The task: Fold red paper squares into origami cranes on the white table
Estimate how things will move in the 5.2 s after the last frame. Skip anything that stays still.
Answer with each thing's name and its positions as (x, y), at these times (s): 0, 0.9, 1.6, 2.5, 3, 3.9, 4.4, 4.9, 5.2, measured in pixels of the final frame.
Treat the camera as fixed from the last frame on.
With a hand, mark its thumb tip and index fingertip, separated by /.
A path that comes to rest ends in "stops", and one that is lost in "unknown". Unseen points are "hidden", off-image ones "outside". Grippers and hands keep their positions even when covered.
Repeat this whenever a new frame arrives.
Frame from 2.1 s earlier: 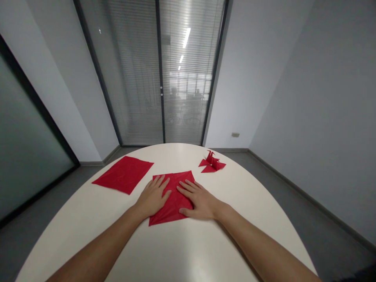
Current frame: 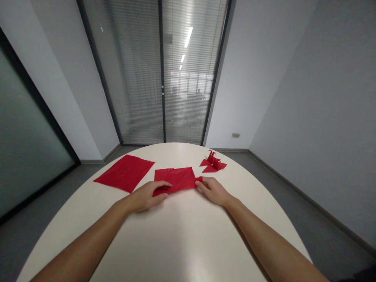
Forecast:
red paper square: (176, 181) (178, 182) (180, 184) (182, 188) (184, 188) (178, 185) (178, 183) (180, 182) (181, 182)
left hand: (167, 195)/(171, 186) (167, 177)/(165, 182) (176, 192)/(180, 178) (180, 197)/(178, 182) (178, 194)/(180, 178) (175, 190)/(177, 183) (179, 195)/(180, 184) (173, 187)/(174, 187) (173, 185)/(174, 182)
right hand: (196, 182)/(201, 191) (196, 180)/(195, 175) (195, 183)/(198, 165) (184, 193)/(187, 179) (187, 193)/(189, 177) (184, 208)/(177, 191) (187, 195)/(184, 197) (190, 187)/(189, 180) (190, 186)/(188, 181)

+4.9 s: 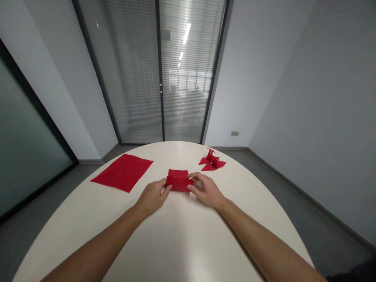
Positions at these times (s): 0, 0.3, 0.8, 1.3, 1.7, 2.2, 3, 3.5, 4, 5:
red paper square: (179, 181) (180, 181) (180, 179) (180, 186) (178, 188) (178, 189) (181, 187) stops
left hand: (171, 186)/(173, 186) (171, 184)/(172, 181) (171, 188)/(169, 168) (175, 189)/(178, 181) (173, 190)/(176, 179) (169, 184)/(173, 175) (177, 195)/(180, 192) (172, 188)/(175, 186) (171, 188)/(177, 177) (173, 189)/(178, 183)
right hand: (189, 186)/(188, 178) (189, 185)/(187, 180) (189, 186)/(191, 167) (185, 195)/(179, 189) (185, 199)/(177, 188) (183, 202)/(179, 189) (184, 198)/(184, 188) (189, 186)/(186, 185) (191, 185)/(185, 174) (185, 193)/(178, 185)

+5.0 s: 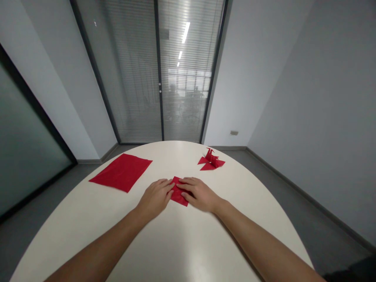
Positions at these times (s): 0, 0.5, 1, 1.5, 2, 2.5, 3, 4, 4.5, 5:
red paper square: (180, 191) (182, 196) (181, 202) (182, 204) (179, 188) (179, 188) (177, 188) (177, 188) (175, 189) (180, 188)
left hand: (172, 190)/(176, 184) (171, 188)/(175, 186) (170, 186)/(173, 186) (174, 188)/(178, 188) (169, 184)/(170, 182) (170, 190)/(175, 180) (170, 191)/(171, 179) (171, 195)/(173, 183) (169, 199)/(173, 187) (171, 199)/(183, 184)
right hand: (183, 195)/(176, 186) (186, 185)/(182, 185) (185, 184)/(184, 183) (193, 173)/(192, 165) (178, 208)/(173, 184) (181, 205)/(174, 190) (182, 200)/(176, 194) (186, 201)/(180, 195) (187, 192)/(182, 181) (190, 188)/(186, 174)

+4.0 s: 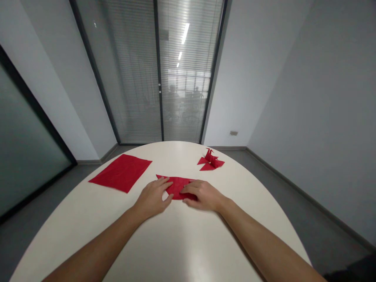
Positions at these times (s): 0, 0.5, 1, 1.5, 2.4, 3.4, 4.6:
left hand: (170, 195)/(172, 183) (168, 199)/(172, 186) (171, 199)/(182, 184) (174, 195)/(181, 189) (175, 197)/(179, 192) (174, 199)/(180, 184) (175, 198)/(177, 192)
right hand: (186, 201)/(180, 195) (187, 191)/(182, 180) (190, 187)/(186, 173) (186, 188)/(181, 187) (180, 203)/(178, 182) (189, 187)/(185, 176) (192, 196)/(178, 192)

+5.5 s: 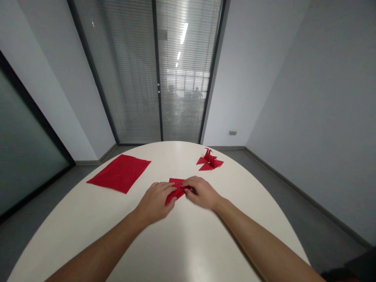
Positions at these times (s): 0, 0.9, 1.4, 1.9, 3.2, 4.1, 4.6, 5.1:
left hand: (173, 197)/(178, 190) (172, 192)/(175, 191) (171, 189)/(175, 186) (167, 182)/(171, 177) (164, 182)/(168, 178) (175, 200)/(182, 186) (175, 200)/(181, 187) (171, 197)/(182, 185)
right hand: (187, 190)/(181, 188) (183, 190)/(180, 191) (183, 189)/(180, 175) (188, 184)/(189, 162) (190, 194)/(176, 190) (183, 197)/(178, 186) (181, 199)/(179, 178) (182, 190)/(178, 184)

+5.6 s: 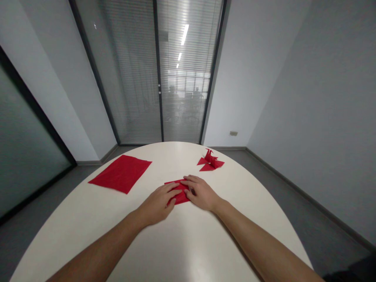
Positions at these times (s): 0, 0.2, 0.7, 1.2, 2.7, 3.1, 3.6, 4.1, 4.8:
right hand: (187, 190)/(180, 181) (186, 193)/(182, 180) (184, 202)/(182, 179) (183, 200)/(184, 178) (184, 201)/(179, 181) (182, 206)/(178, 184) (184, 195)/(184, 196) (187, 190)/(182, 182) (186, 190)/(182, 189)

